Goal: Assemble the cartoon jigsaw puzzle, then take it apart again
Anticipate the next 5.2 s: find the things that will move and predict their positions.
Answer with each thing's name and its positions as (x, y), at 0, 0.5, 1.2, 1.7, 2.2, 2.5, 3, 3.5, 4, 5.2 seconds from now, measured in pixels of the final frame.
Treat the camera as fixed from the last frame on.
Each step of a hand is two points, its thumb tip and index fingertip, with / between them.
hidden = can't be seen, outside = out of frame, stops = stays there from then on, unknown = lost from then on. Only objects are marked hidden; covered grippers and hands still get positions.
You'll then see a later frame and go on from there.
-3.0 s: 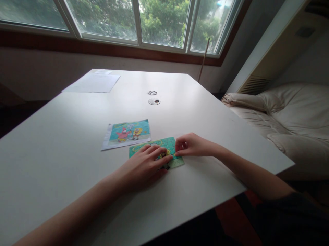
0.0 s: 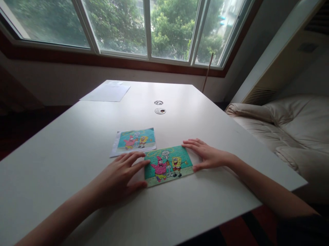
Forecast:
cartoon jigsaw puzzle: (168, 165) (176, 162) (225, 140) (225, 140) (229, 140) stops
cartoon reference picture sheet: (134, 141) (134, 141) (134, 141) (134, 141) (141, 139) (161, 132) (192, 120) (211, 123) (215, 123) (215, 123)
left hand: (144, 181)/(149, 163) (154, 192)/(163, 173) (227, 160)/(219, 145) (204, 168)/(203, 152) (134, 163)/(134, 149) (162, 156)/(161, 142) (168, 153)/(167, 140) (165, 155)/(165, 142) (168, 145)/(161, 133) (168, 143)/(162, 131)
right hand: (193, 171)/(182, 146) (191, 164)/(184, 149) (237, 140)/(231, 135) (237, 140)/(231, 134) (187, 153)/(179, 145) (169, 141)/(164, 138) (199, 124)/(197, 122) (218, 125)/(216, 123) (173, 145)/(175, 132) (173, 143)/(175, 130)

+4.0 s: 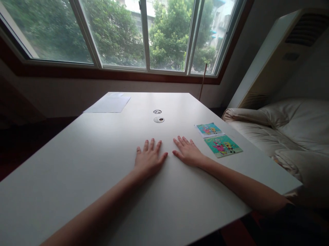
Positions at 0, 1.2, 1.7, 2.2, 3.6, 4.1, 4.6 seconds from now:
cartoon jigsaw puzzle: (223, 146) (223, 146) (223, 146) (223, 146) (223, 146) (221, 148) (213, 154)

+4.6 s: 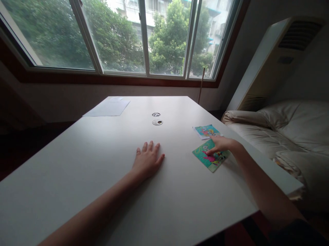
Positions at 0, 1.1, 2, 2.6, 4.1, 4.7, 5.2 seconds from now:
cartoon jigsaw puzzle: (211, 155) (169, 181) stops
left hand: (162, 154)/(158, 144) (166, 164)/(169, 152) (172, 148)/(170, 149) (169, 147)/(166, 146) (173, 151)/(173, 147) (172, 150)/(171, 147) (160, 143)/(160, 143)
right hand: (207, 153)/(208, 138) (173, 154)/(171, 151) (175, 149)/(173, 148) (175, 147)/(174, 145) (173, 151)/(174, 147) (174, 148)/(173, 147) (177, 146)/(175, 145)

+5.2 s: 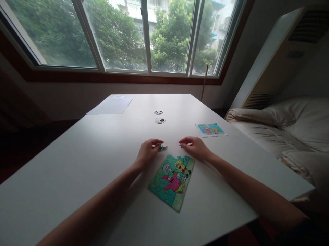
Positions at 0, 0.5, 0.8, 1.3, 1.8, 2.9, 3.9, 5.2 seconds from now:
cartoon jigsaw puzzle: (172, 180) (171, 182) (174, 189) (174, 191) (174, 191) (174, 191) (174, 191) (174, 181)
left hand: (163, 141)/(162, 141) (162, 145)/(167, 147) (176, 165)/(178, 159) (174, 166)/(176, 159) (174, 149)/(174, 151) (171, 151)/(173, 153) (161, 182)/(161, 166) (170, 165)/(169, 161)
right hand: (180, 145)/(178, 144) (188, 170)/(189, 159) (186, 169)/(185, 159) (180, 155)/(177, 155) (179, 150)/(176, 149) (178, 150)/(175, 150) (183, 154)/(183, 154) (176, 160)/(179, 165)

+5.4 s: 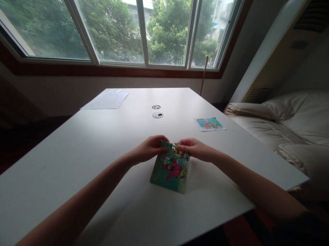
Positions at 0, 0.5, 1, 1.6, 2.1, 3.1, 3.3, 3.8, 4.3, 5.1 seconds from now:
cartoon jigsaw puzzle: (171, 169) (173, 170) (170, 172) (171, 178) (170, 172) (170, 173) stops
left hand: (171, 150)/(169, 147) (175, 150)/(174, 148) (175, 150)/(173, 152) (175, 153)/(173, 153) (174, 148)/(173, 145) (173, 147)/(173, 145) (171, 145)/(171, 143) (175, 140)/(174, 141) (173, 141)/(173, 141) (171, 177)/(170, 163)
right hand: (176, 147)/(177, 151) (174, 149)/(177, 153) (173, 150)/(174, 148) (172, 149)/(172, 149) (173, 152)/(175, 153) (174, 146)/(173, 146) (176, 144)/(173, 144) (172, 146)/(173, 141) (175, 142)/(174, 143) (187, 174)/(181, 160)

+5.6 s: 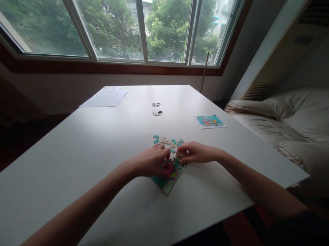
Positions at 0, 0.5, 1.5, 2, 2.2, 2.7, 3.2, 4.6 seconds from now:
cartoon jigsaw puzzle: (169, 174) (166, 173) (161, 171) (165, 175) (165, 176) (165, 176) (166, 176) (160, 172)
left hand: (167, 176)/(169, 162) (169, 165)/(168, 163) (169, 149)/(169, 147) (171, 172)/(168, 162) (171, 173)/(168, 163) (172, 172)/(170, 162) (171, 173)/(171, 163) (171, 146)/(171, 148)
right hand: (181, 163)/(180, 160) (179, 158)/(176, 154) (177, 145)/(178, 150) (181, 169)/(174, 161) (181, 169)/(177, 161) (182, 167)/(180, 165) (184, 170)/(178, 165) (175, 145)/(174, 144)

